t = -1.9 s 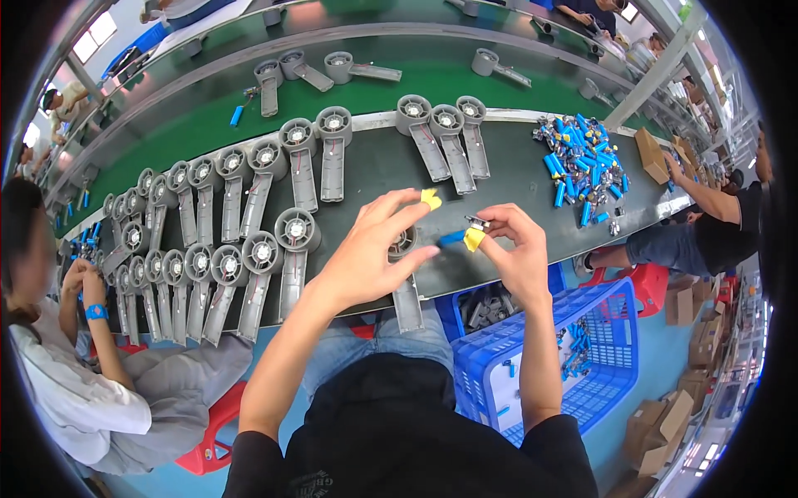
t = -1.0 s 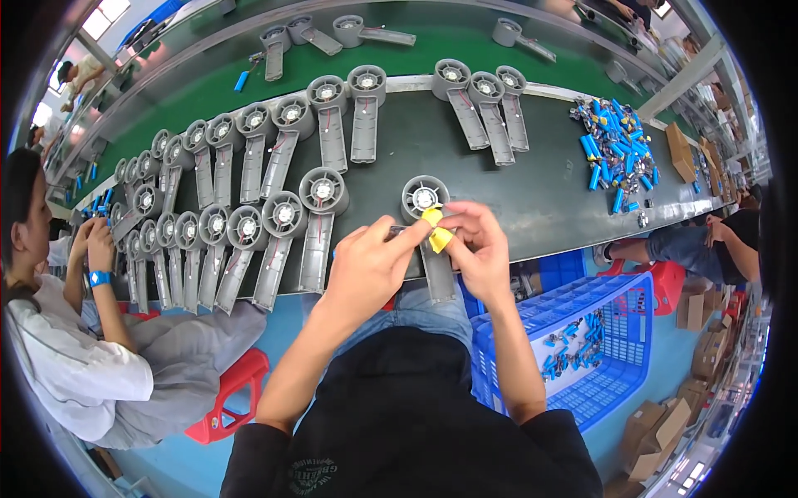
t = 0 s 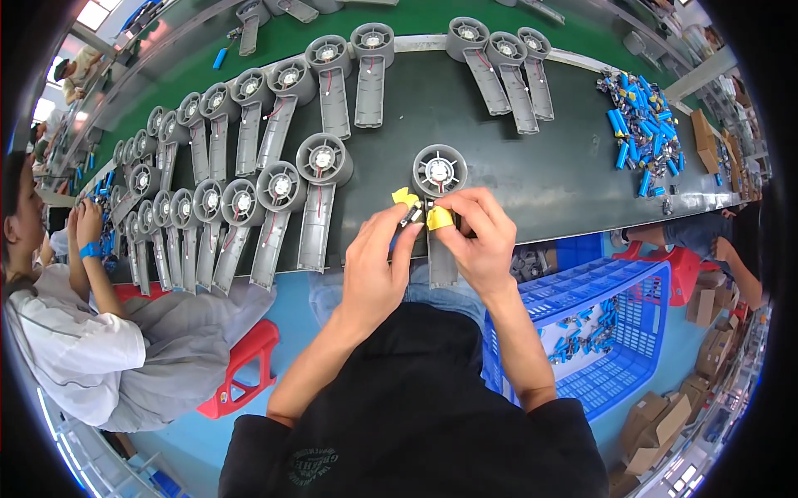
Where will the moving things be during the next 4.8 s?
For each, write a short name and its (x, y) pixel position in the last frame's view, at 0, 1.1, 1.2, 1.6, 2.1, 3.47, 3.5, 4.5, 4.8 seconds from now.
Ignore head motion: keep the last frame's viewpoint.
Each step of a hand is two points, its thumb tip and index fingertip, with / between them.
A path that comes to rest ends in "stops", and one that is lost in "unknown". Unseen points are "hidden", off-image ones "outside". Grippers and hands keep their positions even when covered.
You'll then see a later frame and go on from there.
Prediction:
gray fan housing: (440, 212) (440, 212) (440, 212) (440, 212) (440, 212) (440, 212) (437, 215) outside outside
gray fan housing: (294, 7) hidden hidden hidden hidden hidden hidden (208, 51) (196, 65)
blue battery with circuit board: (407, 225) (425, 224) (426, 224) (427, 225) (429, 227) (418, 222) (417, 221) (272, 13) (272, 13)
left hand: (411, 229)/(404, 202) (418, 236)/(419, 217) (419, 237)/(419, 217) (417, 234)/(420, 217) (418, 238)/(421, 219) (413, 235)/(416, 215) (413, 234)/(416, 214) (209, 32)/(197, 21) (190, 55)/(193, 37)
right hand: (438, 222)/(442, 203) (442, 230)/(442, 212) (442, 228)/(443, 211) (442, 230)/(445, 215) (444, 234)/(447, 218) (449, 236)/(456, 211) (451, 242)/(460, 213) (382, 8)/(386, 0) (462, 35)/(453, 20)

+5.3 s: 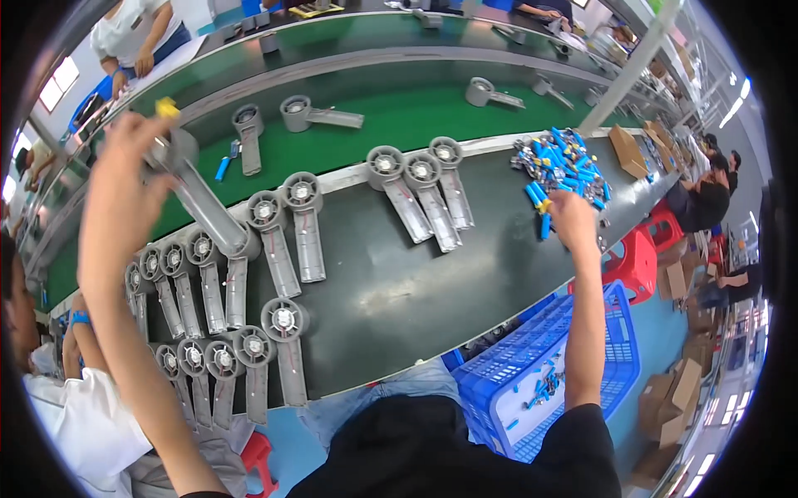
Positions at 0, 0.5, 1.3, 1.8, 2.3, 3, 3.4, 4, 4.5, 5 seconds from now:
gray fan housing: (199, 193) (386, 334) stops
blue battery with circuit board: hidden hidden (500, 302) (476, 300) (476, 313) (347, 354) (367, 371) (373, 376) stops
blue battery with circuit board: hidden (536, 196) (515, 239) (501, 265) (507, 276) (418, 295) stops
left hand: (162, 186)/(170, 126) (370, 330)/(387, 289) (460, 313)/(455, 282) (459, 296)/(447, 267) (473, 311)/(461, 295) (347, 356)/(343, 332) (368, 351)/(361, 338) (367, 352)/(364, 342) (371, 358)/(370, 342) (367, 361)/(370, 343)
right hand: (549, 204)/(550, 196) (545, 198)/(543, 198) (534, 243)/(507, 248) (486, 280)/(480, 258) (496, 290)/(485, 259) (398, 346)/(388, 337) stops

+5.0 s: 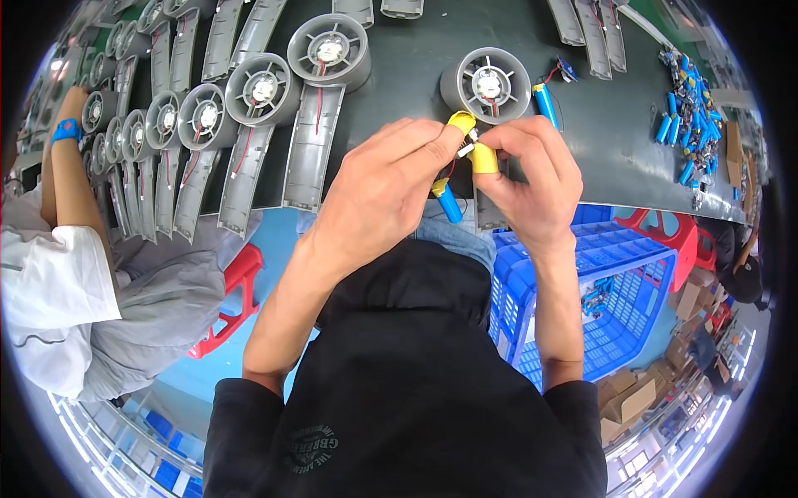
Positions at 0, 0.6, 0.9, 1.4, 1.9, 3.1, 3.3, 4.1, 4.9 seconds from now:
gray fan housing: (487, 127) (484, 117) outside outside hidden hidden hidden hidden hidden
gray fan housing: hidden hidden hidden outside hidden (498, 125) stops
blue battery with circuit board: (449, 195) (443, 189) (463, 6) hidden hidden hidden hidden hidden hidden
blue battery with circuit board: (546, 101) (546, 101) (546, 101) (546, 101) (546, 101) (392, 117) hidden hidden (465, 137)
left hand: (438, 163)/(459, 133) (441, 155)/(453, 128) outside outside unknown
right hand: (484, 153)/(493, 139) (496, 174)/(509, 147) (547, 24)/(536, 13) outside (614, 66)/(612, 60) (491, 178)/(498, 154) (508, 133)/(512, 112) (478, 141)/(488, 116) (491, 143)/(477, 133)

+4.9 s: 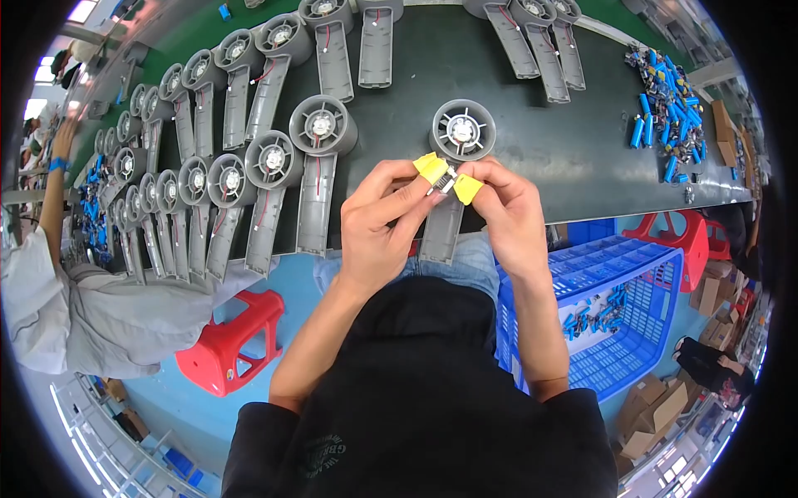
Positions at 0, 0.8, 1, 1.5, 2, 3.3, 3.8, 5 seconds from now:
gray fan housing: (451, 174) (451, 174) (451, 174) (451, 174) (451, 174) (450, 169) outside outside
gray fan housing: outside outside outside outside outside outside outside (455, 184)
blue battery with circuit board: (443, 183) (431, 205) (438, 187) (425, 199) (419, 209) (416, 204) outside outside
left hand: (435, 196)/(436, 173) (432, 199)/(441, 177) (429, 199)/(437, 176) (424, 193)/(431, 174) (422, 196)/(424, 177) (418, 183)/(422, 160) outside (456, 156)/(446, 105)
right hand: (463, 186)/(450, 179) (469, 189)/(457, 182) (459, 190)/(449, 182) (457, 190)/(450, 175) (452, 193)/(456, 175) (460, 215)/(469, 176) outside (665, 129)/(659, 123)

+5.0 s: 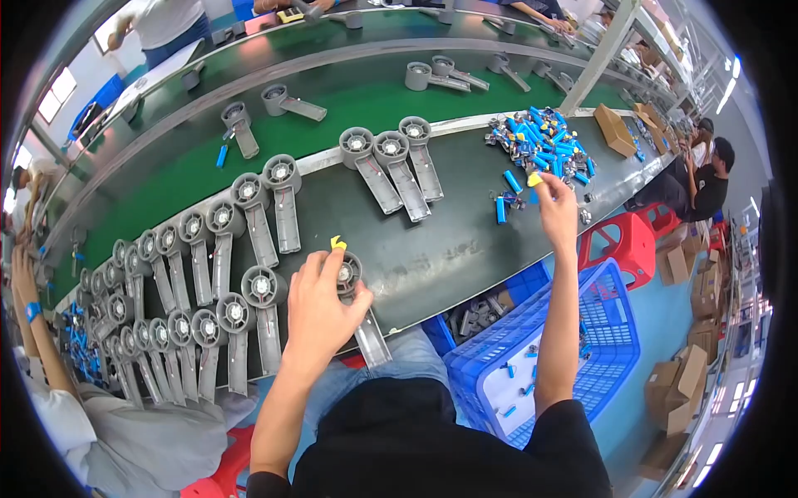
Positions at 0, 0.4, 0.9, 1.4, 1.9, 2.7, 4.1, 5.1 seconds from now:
blue battery with circuit board: (534, 192) (456, 272) (300, 322) (318, 315) (334, 308) (337, 314) (346, 319) (345, 323)
left hand: (356, 286)/(341, 252) (372, 282)/(372, 268) (301, 313)/(307, 300) (351, 313)/(345, 313) (347, 311)/(354, 295) (340, 319)/(329, 291) (344, 322)/(341, 306) (343, 327)/(343, 306)
right hand: (536, 183)/(533, 179) (469, 264)/(452, 260) (392, 323)/(380, 303) (368, 313)/(361, 303) (372, 300)/(363, 294) (364, 305)/(358, 291) (364, 312)/(359, 300) (366, 314)/(359, 302)

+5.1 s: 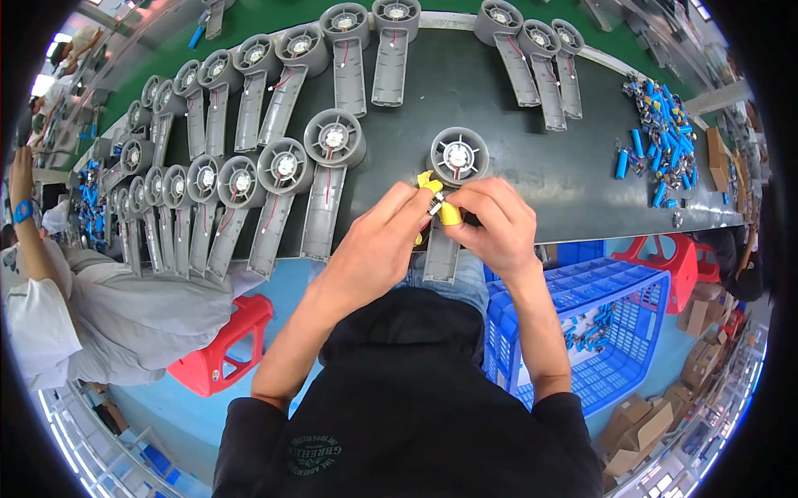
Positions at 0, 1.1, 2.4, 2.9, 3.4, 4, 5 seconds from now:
gray fan housing: (450, 197) (452, 81) hidden outside stops
gray fan housing: outside outside outside (460, 197) (465, 205) stops
blue battery with circuit board: (426, 219) (412, 70) hidden outside stops
blue battery with circuit board: hidden hidden (634, 153) (624, 181) (595, 207) (415, 202) hidden
left hand: (421, 222)/(431, 196) (412, 83)/(415, 65) outside (438, 185)/(458, 125) (517, 195)/(533, 151) (391, 200)/(401, 165) (426, 195)/(427, 180)
right hand: (451, 215)/(454, 198) (476, 112)/(468, 93) (642, 167)/(647, 166) (658, 178)/(658, 163) (636, 202)/(639, 181) (490, 216)/(486, 190) (453, 197)/(451, 183)

